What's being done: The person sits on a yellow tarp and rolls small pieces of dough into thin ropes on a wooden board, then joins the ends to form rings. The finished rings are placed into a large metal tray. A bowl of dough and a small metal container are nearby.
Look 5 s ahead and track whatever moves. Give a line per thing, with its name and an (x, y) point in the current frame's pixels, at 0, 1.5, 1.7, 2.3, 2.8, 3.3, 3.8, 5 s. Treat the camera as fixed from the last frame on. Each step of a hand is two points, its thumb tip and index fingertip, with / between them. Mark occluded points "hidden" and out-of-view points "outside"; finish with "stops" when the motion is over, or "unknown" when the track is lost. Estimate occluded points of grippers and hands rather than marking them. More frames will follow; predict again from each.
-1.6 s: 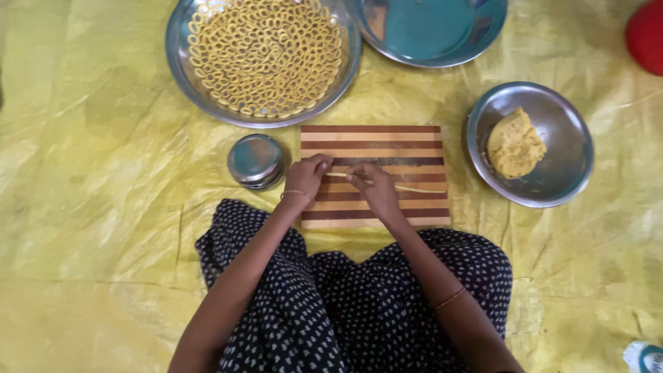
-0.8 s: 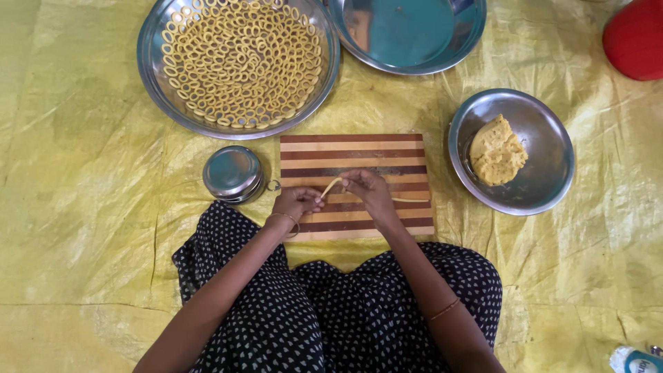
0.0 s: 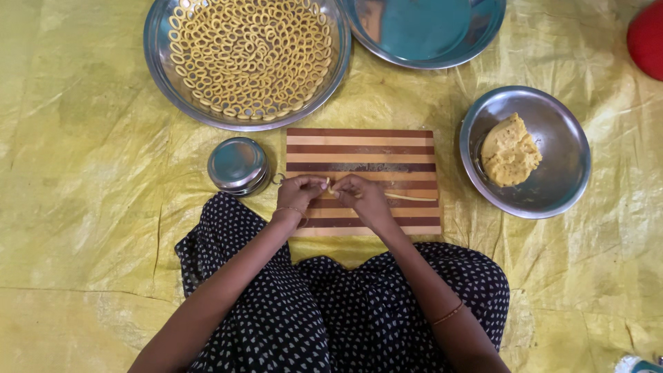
thin yellow dough rope: (387, 195) (359, 185) (359, 189) (367, 184) (360, 188) (361, 177) (362, 181) (361, 183)
left hand: (326, 186)/(326, 182) (311, 194)/(313, 192) (309, 196)/(310, 194) (296, 192)/(296, 187) (293, 187)/(295, 180) stops
right hand: (336, 193)/(335, 189) (365, 187)/(368, 182) (371, 187)/(372, 183) (311, 147)/(328, 121) (303, 192)/(316, 161) (296, 142)/(314, 116) (299, 173)/(305, 141) (311, 171)/(316, 160)

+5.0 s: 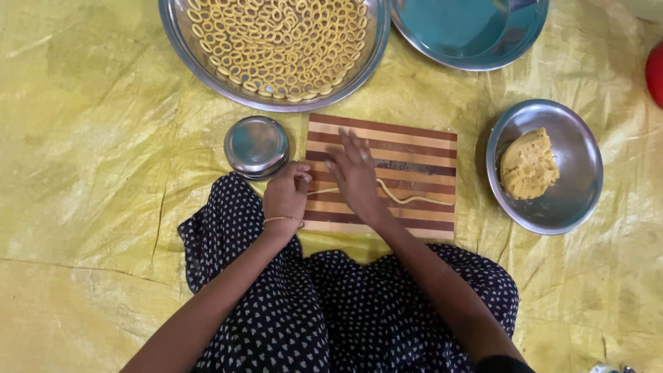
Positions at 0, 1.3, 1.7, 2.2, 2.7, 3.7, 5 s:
thin yellow dough rope: (381, 184) (407, 197) (401, 198) (401, 199) (402, 200) (404, 200) (399, 197)
small yellow dough ring: hidden hidden hidden hidden hidden (344, 170) (325, 167)
left hand: (303, 178)/(307, 168) (331, 181)/(332, 177) (330, 177)/(331, 171) (338, 170)/(339, 163) (338, 166)/(338, 162) (339, 177)/(341, 166) (327, 168)/(327, 166)
right hand: (327, 163)/(333, 152) (351, 178)/(348, 166) (343, 181)/(343, 161) (342, 177)/(344, 168) (344, 178)/(342, 169) (347, 176)/(352, 169) (337, 184)/(333, 179)

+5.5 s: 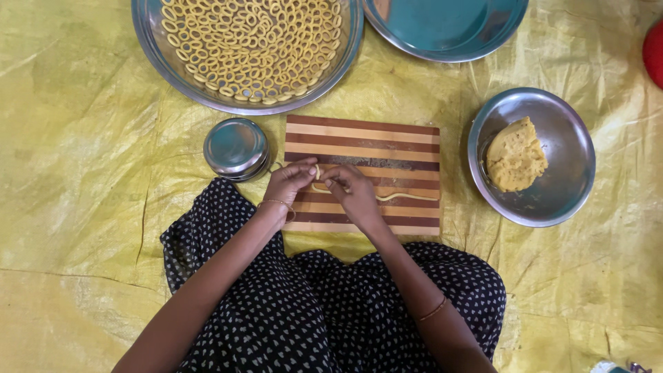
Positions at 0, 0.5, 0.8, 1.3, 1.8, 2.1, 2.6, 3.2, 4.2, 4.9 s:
small yellow dough ring: (317, 171) (319, 175) (326, 173) (322, 171) (328, 176) (327, 176) (326, 179) (325, 180) stops
left hand: (314, 171)/(318, 173) (318, 167)/(324, 170) (323, 177)/(326, 173) (316, 172)/(316, 162) (321, 181)/(320, 176) (321, 177)/(321, 173) (319, 182)/(321, 179) (319, 181)/(322, 179) (320, 183)/(317, 179) (318, 187)/(317, 183)

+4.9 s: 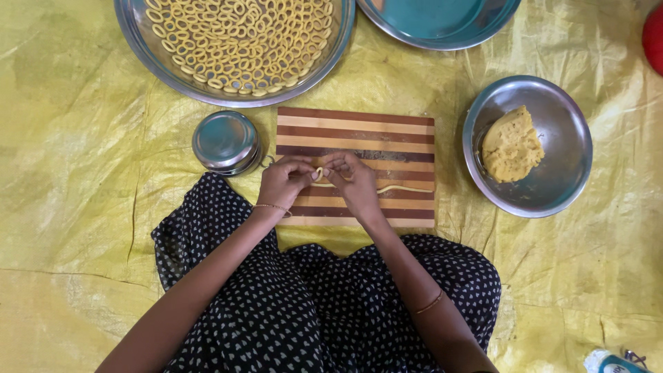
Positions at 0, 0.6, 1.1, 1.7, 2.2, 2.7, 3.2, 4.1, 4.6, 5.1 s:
small yellow dough ring: (319, 173) (318, 172) (288, 122) (231, 94) hidden hidden hidden hidden hidden hidden
left hand: (316, 176)/(315, 172) (315, 174)/(313, 170) (286, 128)/(285, 125) (238, 97)/(237, 93) (240, 98)/(248, 92) (305, 173)/(316, 162) (314, 189)/(318, 183) (307, 176)/(309, 173) (310, 175)/(312, 169) (314, 179)/(319, 172)
right hand: (324, 171)/(326, 161) (325, 171)/(326, 161) (326, 174)/(325, 163) (329, 174)/(328, 163) (334, 172)/(333, 160) (325, 192)/(324, 183) (332, 176)/(330, 169) (330, 179)/(325, 166) (323, 178)/(322, 169) (321, 178)/(326, 169)

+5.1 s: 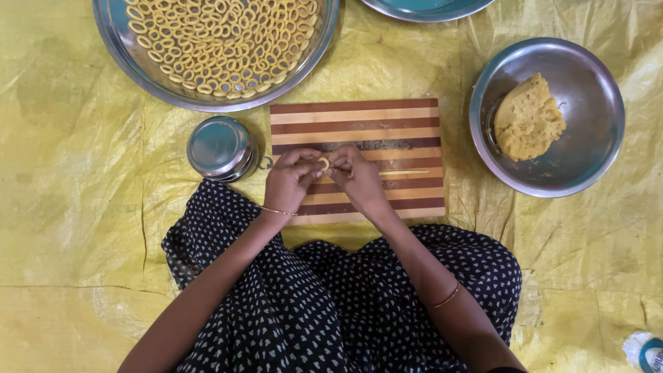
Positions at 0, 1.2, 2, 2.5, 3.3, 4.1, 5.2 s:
small yellow dough ring: (323, 164) (294, 149) (302, 152) (302, 152) hidden hidden hidden
left hand: (321, 173)/(325, 165) (298, 155)/(295, 152) (294, 150)/(302, 149) (301, 157)/(304, 154) (210, 92)/(208, 89) (205, 102)/(213, 83) (331, 182)/(330, 172)
right hand: (329, 171)/(333, 159) (319, 192)/(312, 188) (318, 193)/(311, 191) (318, 194)/(311, 191) (319, 193)/(314, 191) (341, 171)/(331, 164) (347, 165)/(349, 158)

